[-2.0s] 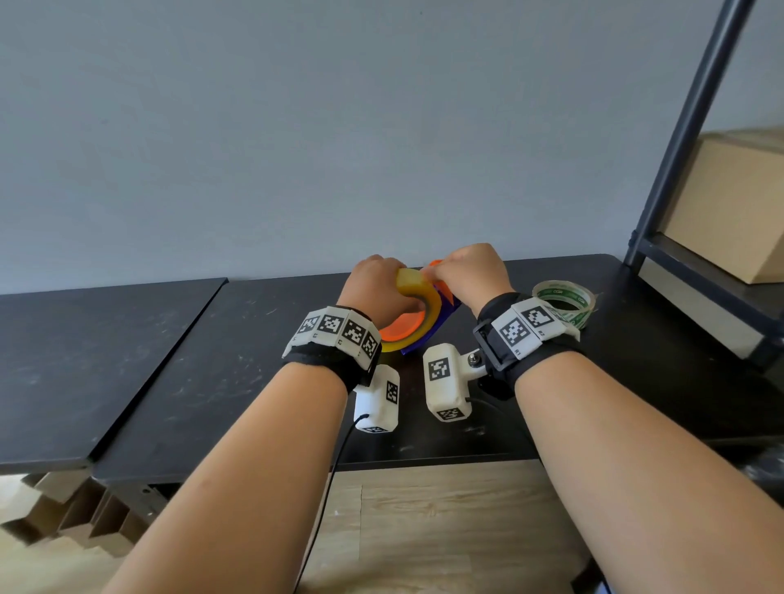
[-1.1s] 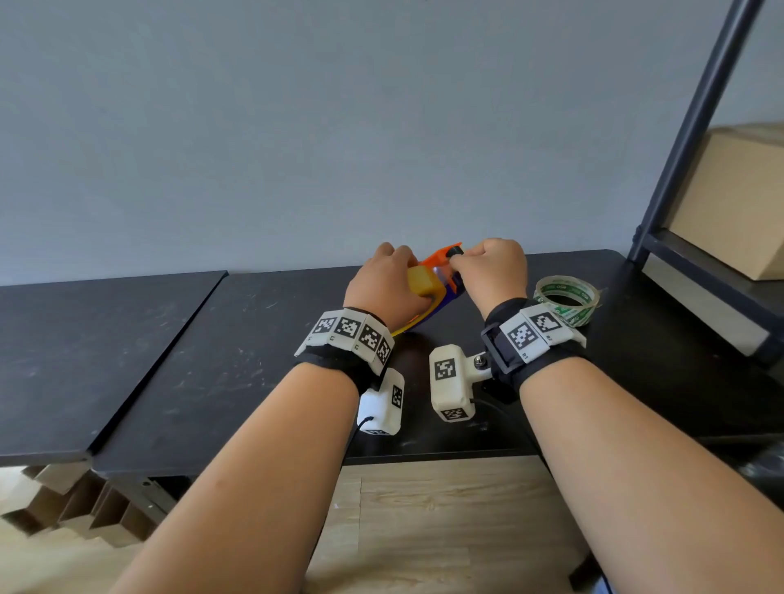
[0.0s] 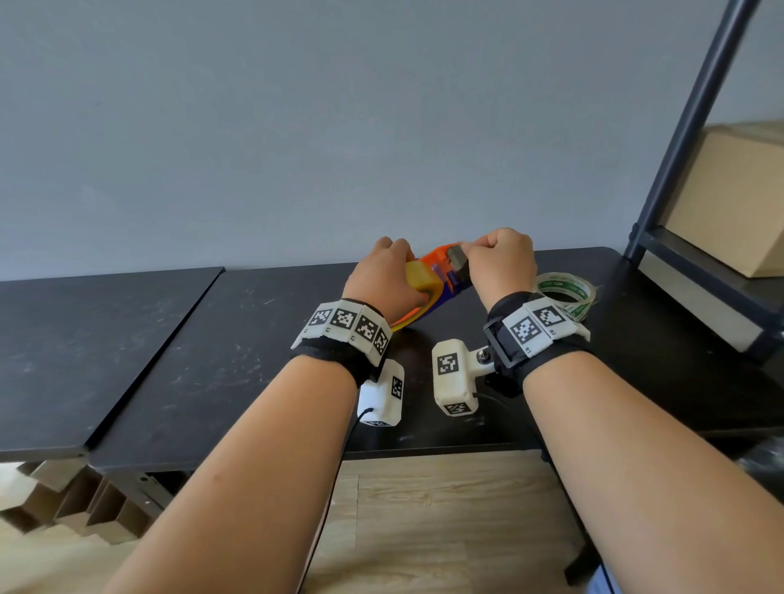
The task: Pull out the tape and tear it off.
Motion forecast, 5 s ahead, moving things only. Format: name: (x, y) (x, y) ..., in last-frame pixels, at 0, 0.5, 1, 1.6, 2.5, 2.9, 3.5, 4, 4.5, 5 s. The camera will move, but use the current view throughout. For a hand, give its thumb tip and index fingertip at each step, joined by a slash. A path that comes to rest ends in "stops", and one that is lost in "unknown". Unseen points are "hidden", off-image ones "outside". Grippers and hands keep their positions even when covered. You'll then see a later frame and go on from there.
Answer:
small piece of clear tape: hidden hidden hidden hidden hidden hidden hidden hidden (424, 207) (393, 213)
left hand: (428, 289)/(412, 263) (420, 281)/(414, 271) (420, 281)/(414, 275) (427, 285)/(412, 257) (423, 298)/(418, 257) (417, 301)/(415, 265) (435, 298)/(440, 255) (417, 263)/(438, 223) (424, 208)/(426, 217) (387, 216)/(391, 233)
right hand: (473, 239)/(471, 249) (447, 239)/(453, 250) (445, 243)/(450, 253) (467, 242)/(468, 250) (473, 256)/(467, 244) (491, 279)/(472, 261) (466, 308)/(434, 294) (451, 315)/(438, 295) (445, 299)/(444, 287) (417, 262)/(428, 286)

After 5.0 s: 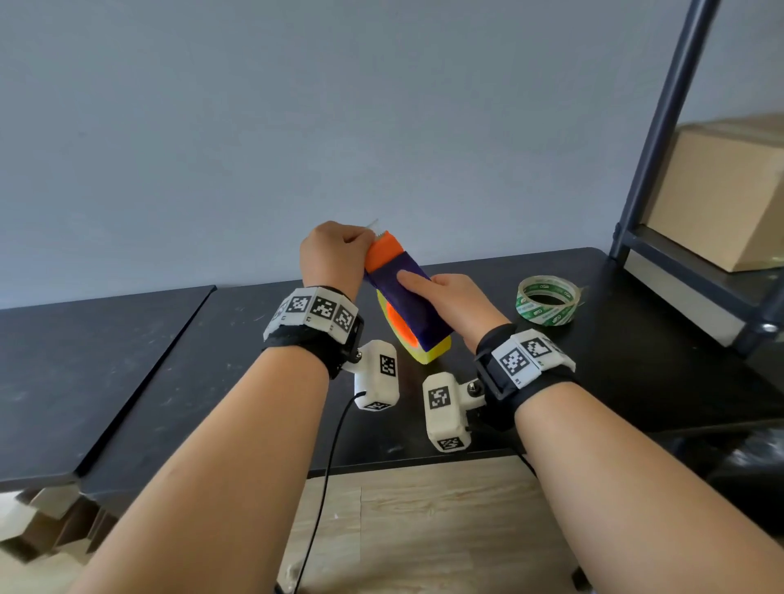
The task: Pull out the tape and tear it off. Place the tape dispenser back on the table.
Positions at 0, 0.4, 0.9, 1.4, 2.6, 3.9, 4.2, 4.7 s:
orange and blue tape dispenser with yellowish roll: (408, 299) (402, 295) (407, 302) (401, 304) (396, 286) (439, 297) stops
small piece of clear tape: (372, 227) (352, 222) (372, 238) (367, 238) (334, 244) (443, 270) (525, 263) (533, 292)
left hand: (366, 229)/(372, 246) (353, 225)/(358, 238) (367, 233)/(370, 238) (362, 238)/(368, 244) (327, 247)/(342, 251) (417, 279)/(448, 284) (409, 270)/(434, 263) (494, 292)/(527, 289)
right hand: (398, 273)/(412, 296) (401, 268)/(416, 296) (401, 265)/(428, 297) (398, 265)/(410, 293) (408, 298)/(416, 286) (444, 267)/(446, 271) (536, 263)/(537, 280) (546, 290)/(549, 294)

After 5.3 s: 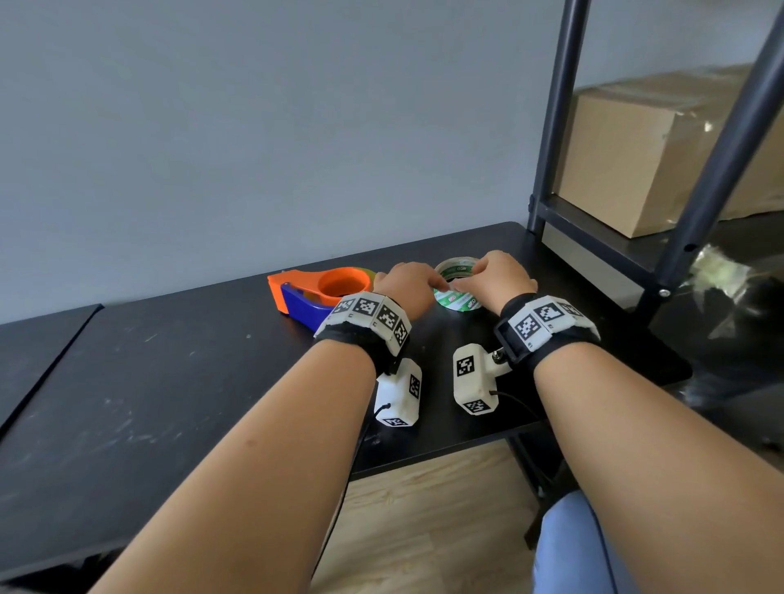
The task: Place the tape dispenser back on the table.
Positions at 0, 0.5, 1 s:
left hand: (419, 290)/(449, 286) (380, 285)/(400, 270) (351, 305)/(346, 300)
right hand: (452, 280)/(473, 273) (470, 269)/(467, 273) (423, 289)/(427, 282)

